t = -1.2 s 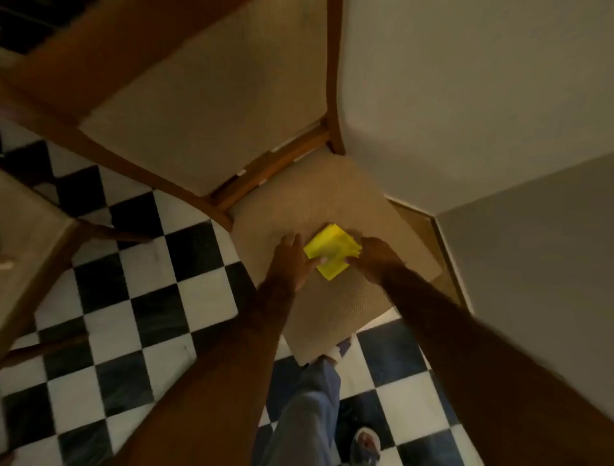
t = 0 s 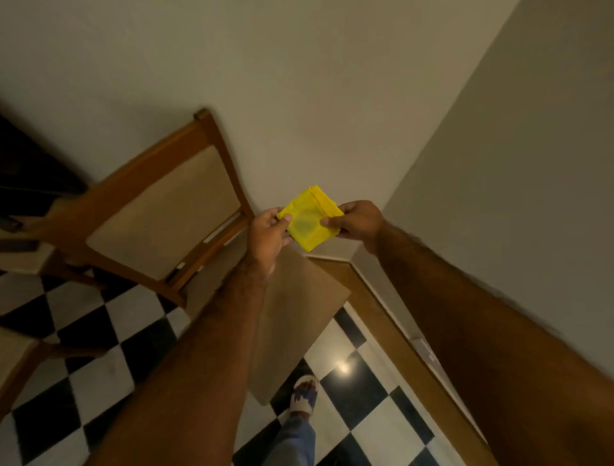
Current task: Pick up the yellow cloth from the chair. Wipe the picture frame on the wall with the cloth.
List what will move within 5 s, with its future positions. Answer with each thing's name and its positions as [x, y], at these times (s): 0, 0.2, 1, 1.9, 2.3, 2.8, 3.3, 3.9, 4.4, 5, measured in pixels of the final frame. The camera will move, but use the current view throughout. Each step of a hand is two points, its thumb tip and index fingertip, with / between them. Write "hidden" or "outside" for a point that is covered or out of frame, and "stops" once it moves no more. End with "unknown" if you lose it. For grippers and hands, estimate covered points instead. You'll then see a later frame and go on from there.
folded yellow cloth: [310, 218] [361, 177] hidden hidden hidden hidden hidden hidden hidden hidden
left hand: [289, 219]/[293, 215] [332, 175]/[334, 168] unknown
right hand: [322, 224]/[331, 223] [378, 186]/[389, 186] unknown

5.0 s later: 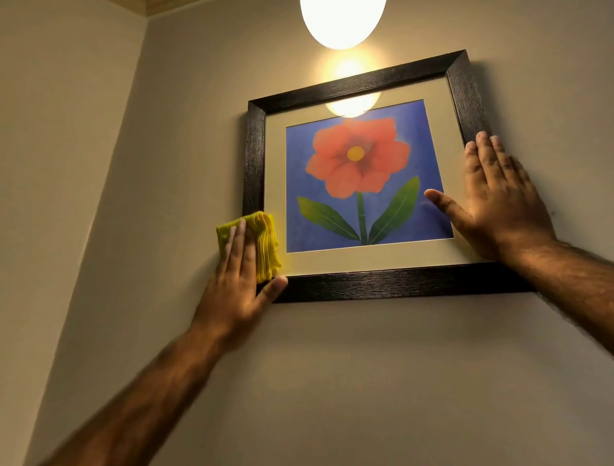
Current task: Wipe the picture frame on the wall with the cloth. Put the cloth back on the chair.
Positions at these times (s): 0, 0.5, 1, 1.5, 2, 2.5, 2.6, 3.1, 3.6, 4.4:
folded yellow cloth: [250, 246] [251, 210] [254, 158] [255, 238] [247, 241] [211, 246] [187, 259] outside hidden hidden
left hand: [280, 278]/[249, 229] [281, 227]/[248, 187] [286, 176]/[250, 147] [257, 239]/[250, 222] [241, 232]/[228, 221] [192, 234]/[183, 227] [171, 245]/[164, 238] outside unknown
right hand: [434, 190]/[480, 140] [433, 191]/[480, 141] [433, 190]/[480, 141] [434, 191]/[479, 143] [436, 193]/[482, 146] [273, 245]/[288, 194] [198, 251]/[230, 208] outside/[17, 430] outside unknown

